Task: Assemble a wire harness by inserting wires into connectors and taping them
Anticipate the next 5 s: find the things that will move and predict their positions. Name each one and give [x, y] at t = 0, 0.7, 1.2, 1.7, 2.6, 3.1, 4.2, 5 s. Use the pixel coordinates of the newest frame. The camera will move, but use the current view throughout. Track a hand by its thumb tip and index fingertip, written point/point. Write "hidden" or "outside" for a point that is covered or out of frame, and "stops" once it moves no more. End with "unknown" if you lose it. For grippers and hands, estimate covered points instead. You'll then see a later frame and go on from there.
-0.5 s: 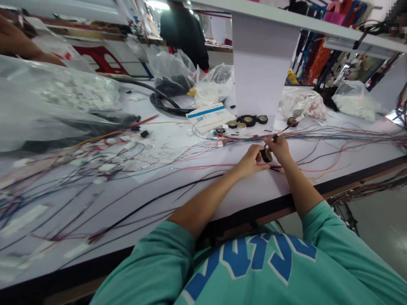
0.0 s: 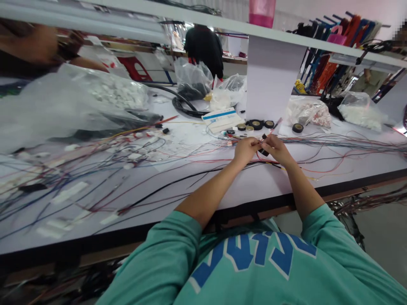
black tape roll: [264, 151] [248, 156] [250, 157] [245, 162] [249, 162] [254, 158] [260, 163] [263, 162]
red and black wire harness with white connectors: [256, 159] [243, 157] [242, 158] [243, 157] [248, 157] [245, 159] [251, 165] [255, 164]
left hand: [262, 144]/[257, 149] [251, 147]/[250, 146] [248, 142]/[247, 148] [247, 148]/[250, 150] [252, 150]/[252, 155] [249, 150]/[252, 154] [261, 155]/[258, 160] [257, 157]/[260, 161]
right hand: [259, 144]/[260, 144] [248, 149]/[244, 149] [250, 167]/[244, 170] [248, 151]/[247, 152] [253, 154]/[252, 152] [254, 168]/[247, 165] [255, 163]/[256, 164] [262, 165]/[260, 159]

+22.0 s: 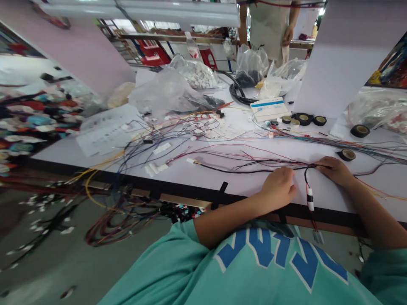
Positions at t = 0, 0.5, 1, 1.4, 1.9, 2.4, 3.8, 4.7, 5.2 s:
red and black wire harness with white connectors: [296, 165] [294, 165] [290, 172] [283, 172] [281, 173] [285, 173] [289, 173] stops
black connector with thin wires: [274, 123] [274, 123] [274, 123] [274, 123] [274, 123] [269, 121] [292, 109] [300, 129] [302, 135]
left hand: [294, 188]/[295, 177] [292, 174]/[294, 170] [253, 169]/[255, 168] [254, 129]/[257, 124] [264, 120]/[268, 123] [267, 124]/[273, 124] [293, 103]/[296, 113] [306, 122]/[301, 131] [309, 129]/[306, 134]
right hand: [315, 167]/[311, 167] [316, 166]/[312, 167] [323, 172]/[320, 178] [316, 171]/[312, 174] [316, 170]/[312, 174] [315, 172]/[311, 176] [317, 144]/[312, 134] [314, 139]/[312, 138] [307, 133]/[298, 125]

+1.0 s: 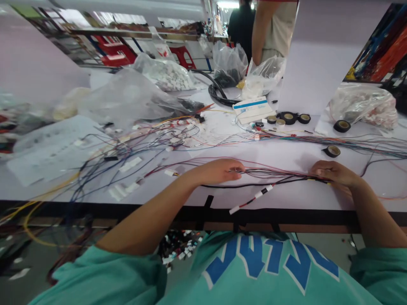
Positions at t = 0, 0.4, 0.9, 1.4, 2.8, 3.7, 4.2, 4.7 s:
red and black wire harness with white connectors: [280, 175] [273, 175] [272, 176] [275, 176] [279, 176] stops
black connector with thin wires: [259, 125] [259, 125] [259, 125] [255, 122] [276, 110] [287, 129] [289, 135] [319, 118]
left hand: [241, 177]/[244, 175] [239, 132]/[242, 126] [249, 122]/[253, 124] [253, 126]/[259, 125] [276, 103]/[280, 114] [292, 122]/[288, 130] [295, 129]/[293, 134] [298, 133]/[292, 144]
right hand: [313, 172]/[310, 176] [305, 171]/[303, 173] [306, 170]/[302, 173] [305, 171]/[302, 175] [304, 142]/[299, 132] [301, 138]/[299, 137] [293, 133]/[284, 124] [305, 121]/[308, 117]

